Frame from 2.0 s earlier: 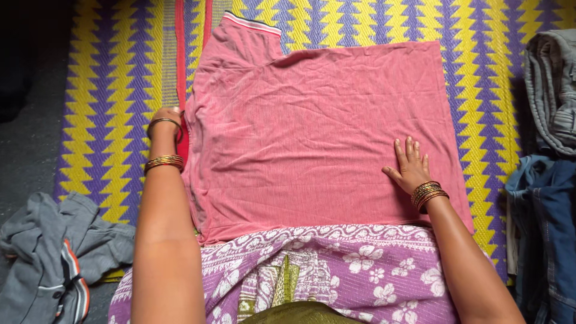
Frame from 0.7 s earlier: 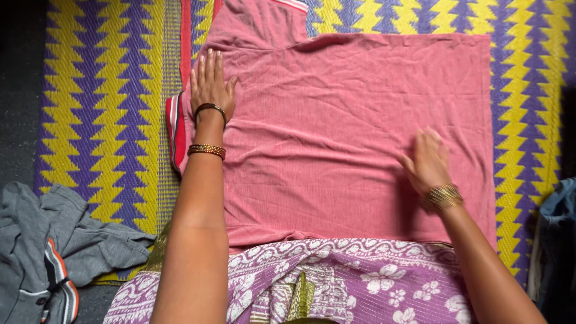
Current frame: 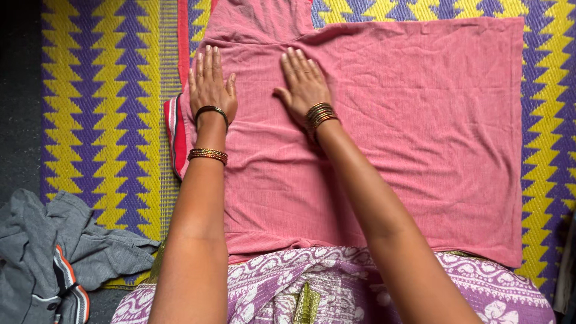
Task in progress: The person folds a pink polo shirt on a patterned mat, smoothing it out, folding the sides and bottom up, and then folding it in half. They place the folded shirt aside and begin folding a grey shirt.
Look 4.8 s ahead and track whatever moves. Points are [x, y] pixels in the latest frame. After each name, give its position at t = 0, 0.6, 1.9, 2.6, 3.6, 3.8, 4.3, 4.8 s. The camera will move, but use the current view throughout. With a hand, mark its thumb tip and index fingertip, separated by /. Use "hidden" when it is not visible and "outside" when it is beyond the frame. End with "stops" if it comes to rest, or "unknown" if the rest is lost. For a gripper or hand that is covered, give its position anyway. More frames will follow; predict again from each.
pink polo shirt: [356, 135] [354, 130] [345, 136] [344, 129] [337, 124] [336, 118] [325, 124] [324, 126]
left hand: [232, 74]/[214, 48] [228, 75]/[208, 50] [276, 82]/[260, 55] [237, 106]/[216, 83] [197, 187]/[185, 194] [208, 193]/[194, 198] [206, 192]/[186, 191] [204, 191]/[185, 189]
right hand: [274, 85]/[285, 53] [339, 63]/[356, 35] [391, 70]/[422, 48] [447, 108]/[473, 90] [470, 178]/[509, 162] [466, 189]/[507, 187] [447, 215]/[468, 217] [451, 210]/[479, 209]

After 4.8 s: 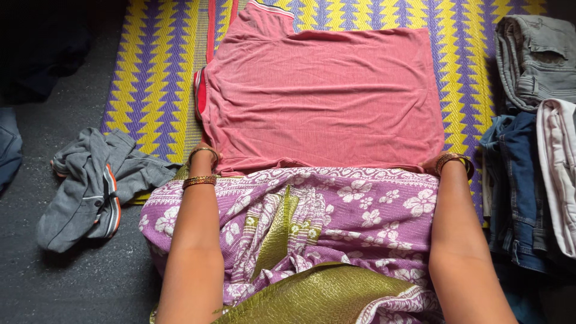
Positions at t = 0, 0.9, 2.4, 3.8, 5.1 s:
pink polo shirt: [320, 99] [323, 88] [331, 87] [329, 90] [333, 98]
left hand: [225, 153]/[209, 153] [217, 126]/[202, 122] [221, 105]/[221, 102] [224, 128]/[220, 130] [293, 133]/[282, 106]
right hand: [420, 166]/[442, 167] [449, 128]/[458, 127] [436, 118]/[436, 110] [437, 142]/[445, 144] [318, 137]/[326, 115]

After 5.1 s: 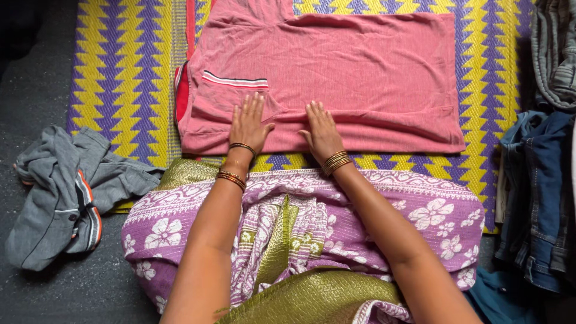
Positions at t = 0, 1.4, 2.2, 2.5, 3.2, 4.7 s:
pink polo shirt: [320, 83] [323, 86] [316, 85] [317, 85] [321, 86] [313, 95]
right hand: [304, 130]/[312, 104] [383, 98]/[384, 101] [314, 123]/[343, 109] [369, 109]/[400, 105] [404, 128]/[438, 99] [424, 145]/[452, 135]

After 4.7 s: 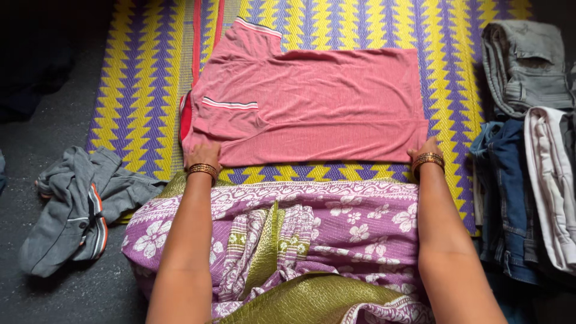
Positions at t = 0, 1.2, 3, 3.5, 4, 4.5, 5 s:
pink polo shirt: [304, 106] [323, 117] [321, 131] [320, 137] [317, 136] [318, 136] [319, 132]
left hand: [220, 168]/[215, 152] [283, 79]/[269, 59] unknown
right hand: [408, 152]/[433, 142] [312, 84]/[324, 62] [446, 65]/[443, 64] [439, 115]/[439, 116] [437, 120]/[433, 124] [445, 120]/[442, 122] [434, 105]/[435, 106]

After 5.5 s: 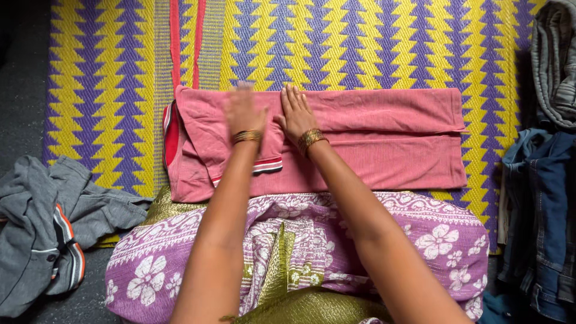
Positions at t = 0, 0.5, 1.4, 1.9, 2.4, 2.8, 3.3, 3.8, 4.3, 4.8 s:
left hand: [267, 104]/[246, 83] [241, 101]/[214, 82] [239, 100]/[213, 82] [280, 125]/[266, 114] [280, 134]/[282, 130] [280, 138]/[279, 134] [319, 117]/[312, 93] [277, 100]/[258, 79] [243, 99]/[220, 79] [242, 111]/[219, 88]
right hand: [276, 113]/[286, 85] [313, 104]/[330, 81] [436, 104]/[461, 93] [434, 113]/[462, 96] [410, 128]/[431, 103] [410, 125]/[431, 101] [322, 119]/[326, 94] [353, 109]/[369, 87] [438, 106]/[464, 92] [427, 123]/[468, 121]

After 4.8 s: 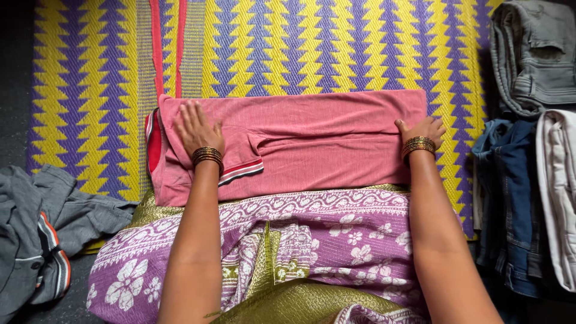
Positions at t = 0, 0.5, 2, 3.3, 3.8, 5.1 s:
pink polo shirt: [290, 144] [297, 140] [259, 106] [255, 98] [252, 101] [254, 104]
left hand: [218, 120]/[194, 99] [186, 115]/[176, 99] [177, 73]/[215, 68] [180, 98]/[169, 88] [270, 87]/[258, 62] [220, 73]/[206, 53]
right hand: [396, 123]/[433, 120] [407, 106]/[426, 104] [196, 66]/[199, 39] [297, 147]/[296, 136] [281, 86]/[296, 64] [290, 75]/[305, 56]

